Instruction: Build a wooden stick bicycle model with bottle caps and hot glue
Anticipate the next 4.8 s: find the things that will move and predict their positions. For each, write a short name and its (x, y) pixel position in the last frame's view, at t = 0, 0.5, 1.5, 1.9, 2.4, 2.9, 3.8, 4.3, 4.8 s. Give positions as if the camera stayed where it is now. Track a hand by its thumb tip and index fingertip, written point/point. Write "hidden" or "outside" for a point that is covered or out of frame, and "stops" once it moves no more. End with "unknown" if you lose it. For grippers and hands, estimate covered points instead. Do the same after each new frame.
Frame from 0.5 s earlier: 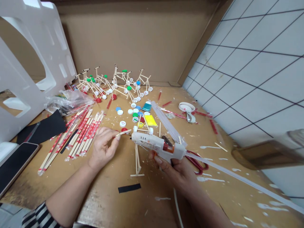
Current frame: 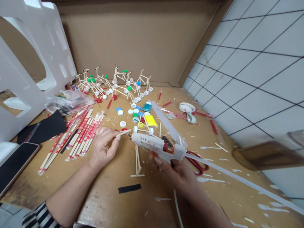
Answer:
white hot glue gun: (161, 146) (162, 144) (200, 152) (215, 156) stops
small U-shaped wooden stick piece: (124, 132) (123, 131) (119, 130) (117, 129) (117, 129) (124, 136) stops
wooden stick bicycle frame with black-tipped handlebar: (138, 160) (138, 160) (138, 160) (138, 160) (133, 157) (144, 145) (125, 143) stops
left hand: (119, 136)/(122, 138) (116, 135)/(118, 136) (111, 127)/(111, 130) (109, 126)/(109, 128) (109, 126)/(109, 128) (119, 131)/(117, 134) (125, 136)/(124, 137) stops
right hand: (154, 155)/(149, 152) (155, 152)/(155, 155) unknown

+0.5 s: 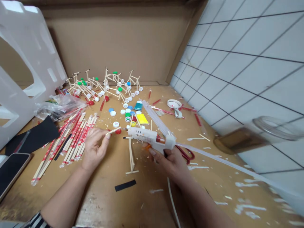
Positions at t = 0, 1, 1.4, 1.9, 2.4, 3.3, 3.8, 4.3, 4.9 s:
white hot glue gun: (153, 139) (186, 144) (199, 145) stops
small U-shaped wooden stick piece: (115, 130) (111, 130) (110, 130) (110, 129) (117, 135) stops
wooden stick bicycle frame with black-tipped handlebar: (131, 155) (131, 155) (131, 155) (126, 154) (130, 141) (116, 142) (114, 142) stops
left hand: (109, 135)/(111, 136) (103, 128)/(104, 131) (102, 128)/(102, 129) (102, 127)/(102, 129) (111, 132)/(111, 134) (117, 135)/(117, 137) stops

